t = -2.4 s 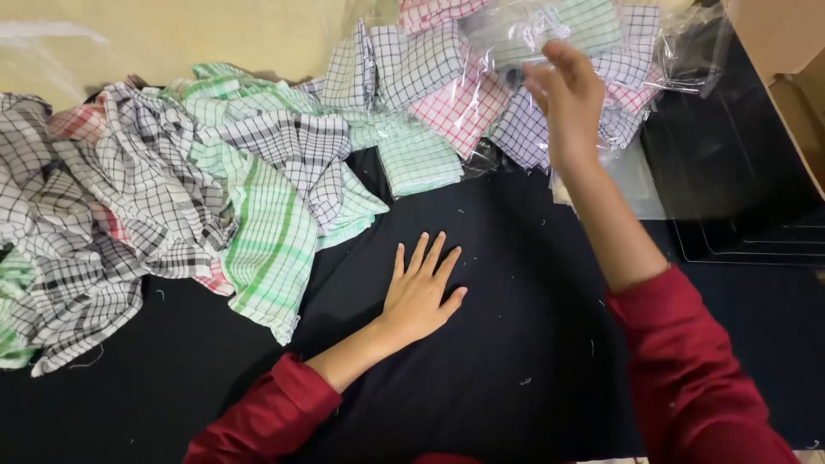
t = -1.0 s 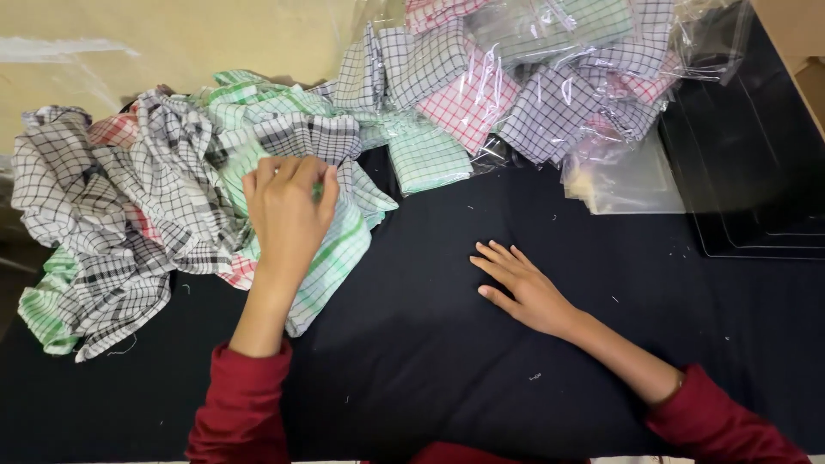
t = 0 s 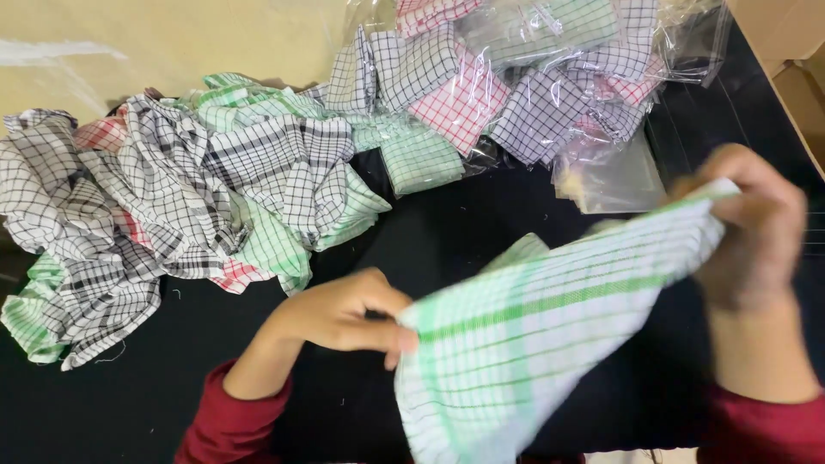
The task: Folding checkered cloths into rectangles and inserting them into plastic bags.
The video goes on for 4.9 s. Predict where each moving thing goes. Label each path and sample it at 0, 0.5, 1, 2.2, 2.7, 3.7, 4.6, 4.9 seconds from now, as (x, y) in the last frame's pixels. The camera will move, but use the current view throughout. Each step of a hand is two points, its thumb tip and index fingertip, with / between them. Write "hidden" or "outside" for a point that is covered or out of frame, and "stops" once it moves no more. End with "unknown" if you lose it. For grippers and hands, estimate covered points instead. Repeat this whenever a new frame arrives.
green checkered cloth: (528, 338) (485, 244) (503, 207) (486, 302) (488, 306) (491, 293) (490, 272) (494, 270)
left hand: (416, 339)/(406, 349) (309, 112)/(331, 122) (314, 174)/(329, 161) (342, 312)/(340, 309) (427, 235)/(430, 218) (332, 193)/(337, 187) (362, 205)/(355, 200) (402, 213)/(399, 186)
right hand: (714, 215)/(703, 201) (685, 204)/(683, 192) unknown

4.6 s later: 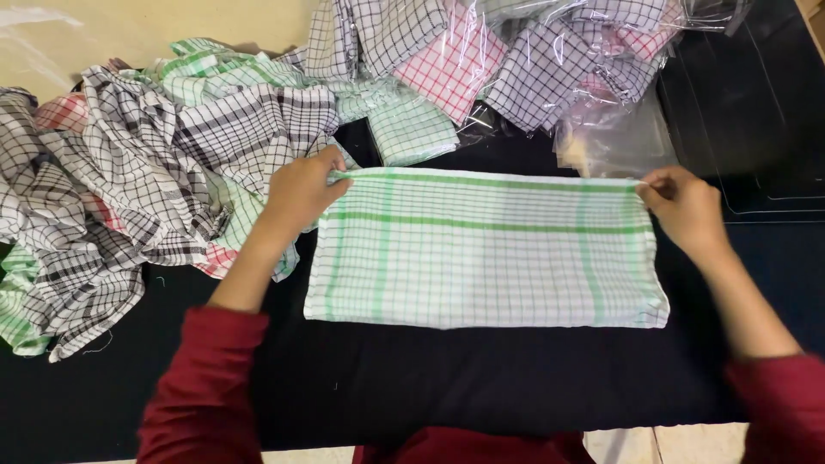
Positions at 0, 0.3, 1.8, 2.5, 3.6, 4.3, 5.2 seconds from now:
green checkered cloth: (487, 251) (491, 250) (490, 275) (488, 283) (489, 287) (486, 287) (496, 281)
left hand: (349, 184)/(341, 178) (391, 192)/(388, 163) (354, 238)/(354, 239) (345, 309)/(338, 305) (381, 284)/(356, 238) (347, 278)/(329, 274) (499, 302)/(493, 244)
right hand: (640, 190)/(643, 186) (585, 199)/(600, 166) (642, 278)/(638, 268) (657, 319)/(628, 303) (596, 282)/(610, 238) (468, 317)/(456, 264) (498, 278)/(491, 255)

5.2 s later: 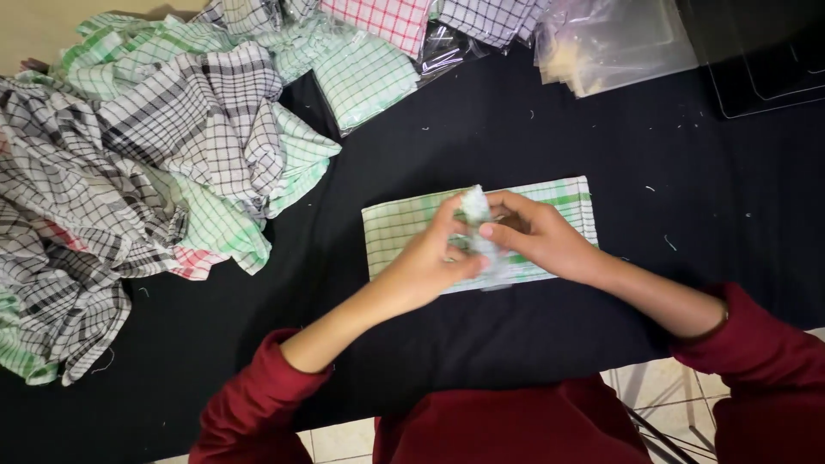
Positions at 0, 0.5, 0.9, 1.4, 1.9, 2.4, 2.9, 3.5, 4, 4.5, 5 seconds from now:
green checkered cloth: (480, 235) (476, 238) (489, 240) (488, 232) (487, 237) (483, 239) (419, 247) (481, 240) stops
left hand: (482, 260)/(470, 194) (430, 207)/(430, 165) (409, 219)/(410, 198) (460, 250)/(464, 218) (462, 275)/(434, 205) (428, 252)/(403, 238) (352, 263)/(331, 214) (504, 248)/(505, 227) (521, 274)/(518, 208) stops
right hand: (481, 230)/(472, 204) (499, 200)/(489, 200) (545, 215)/(550, 201) (484, 246)/(466, 211) (514, 240)/(523, 184) (514, 233)/(510, 198) (484, 242)/(467, 219) (519, 207)/(507, 206) (544, 141)/(536, 130) (577, 104)/(577, 94) (572, 98)/(575, 95)

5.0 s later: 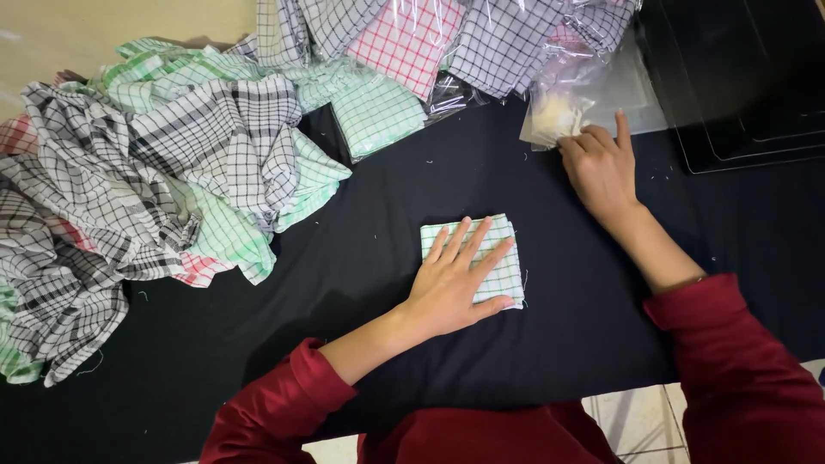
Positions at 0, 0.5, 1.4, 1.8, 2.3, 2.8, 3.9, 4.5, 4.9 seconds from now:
green checkered cloth: (473, 263) (473, 265) (465, 263) (465, 263) (474, 269) (516, 220) (508, 235) (500, 251) (497, 200)
clear plastic bag: (596, 110) (584, 120) (442, 242) (428, 243) (438, 252) (420, 254) (425, 281) (414, 280) (414, 165)
left hand: (511, 301)/(510, 239) (508, 297)/(509, 242) (430, 205)/(442, 185) (424, 203)/(436, 195) (421, 209)/(450, 203) (424, 225)/(445, 213) (448, 235)/(463, 213) (410, 203)/(452, 223) (474, 273)/(471, 197)
right hand: (562, 145)/(564, 143) (554, 156)/(558, 151) (452, 324)/(448, 316) (513, 202)/(509, 194) (511, 264)/(514, 243) (527, 202)/(520, 177) (526, 227)/(515, 199) (506, 236)/(493, 224) (508, 208)/(495, 199)

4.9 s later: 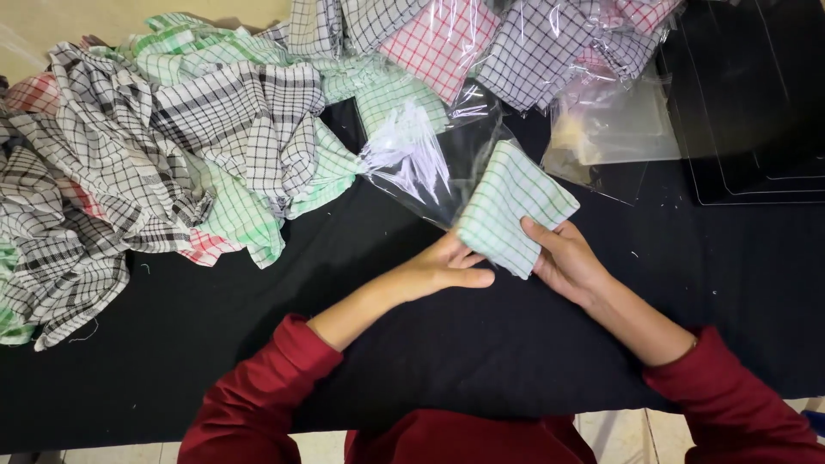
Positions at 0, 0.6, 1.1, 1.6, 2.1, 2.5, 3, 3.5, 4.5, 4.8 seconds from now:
green checkered cloth: (516, 209) (507, 204) (513, 198) (525, 234) (484, 186) (461, 224) (453, 293) (456, 290) (494, 237) outside
clear plastic bag: (438, 165) (446, 178) (487, 196) (512, 240) (506, 153) (483, 176) (448, 267) (443, 263) (497, 214) outside
left hand: (486, 278)/(490, 203) (490, 229)/(491, 208) (525, 301)/(533, 289) (529, 238)/(525, 159) (472, 163)/(472, 130) (465, 152)/(463, 147) (431, 219)/(385, 170) (464, 310)/(446, 242) (433, 288)/(420, 234) (466, 322)/(456, 258)
right hand: (524, 218)/(511, 208) (512, 225)/(513, 206) (529, 216)/(534, 203) (538, 232)/(523, 216) (611, 141)/(627, 70) (524, 180)/(526, 131) (537, 220)/(540, 185) (461, 286)/(454, 244) (551, 216)/(550, 198) outside

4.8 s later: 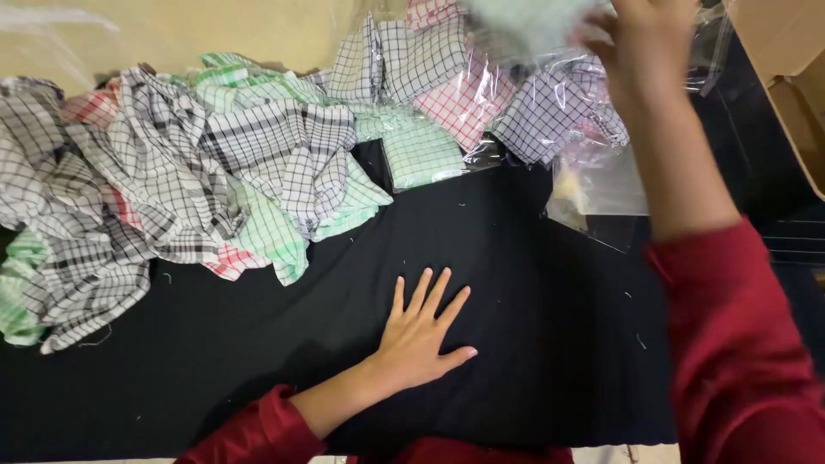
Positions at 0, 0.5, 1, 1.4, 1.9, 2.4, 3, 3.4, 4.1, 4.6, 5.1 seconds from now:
green checkered cloth: (531, 23) (542, 26) (560, 33) (560, 33) (560, 33) (560, 33) (560, 33) (560, 33) hidden hidden hidden
clear plastic bag: (531, 23) (532, 29) (547, 35) (547, 35) (547, 35) (547, 35) (547, 35) (547, 35) hidden hidden hidden
black and white checkered cloth: (284, 155) (284, 155) (274, 140) (285, 136) (473, 198) (513, 245) (500, 262) (491, 264) (508, 239) (489, 216) (493, 240)
left hand: (474, 349)/(468, 287) (474, 346)/(466, 286) (352, 161)/(328, 157) (260, 107)/(269, 118) (415, 153)/(459, 144) (486, 214)/(492, 187) (540, 279)/(518, 243) (497, 241)/(500, 231) (379, 142)/(384, 141) (395, 208)/(370, 178) (416, 324)/(416, 317)
right hand: outside (544, 76)/(545, 64) (453, 305)/(448, 270) (453, 304)/(449, 271) (527, 243)/(550, 190) (579, 208)/(543, 190) (508, 236)/(515, 221) (494, 230)/(505, 236) (662, 159)/(658, 160) (628, 223)/(631, 203) (601, 350)/(596, 354)

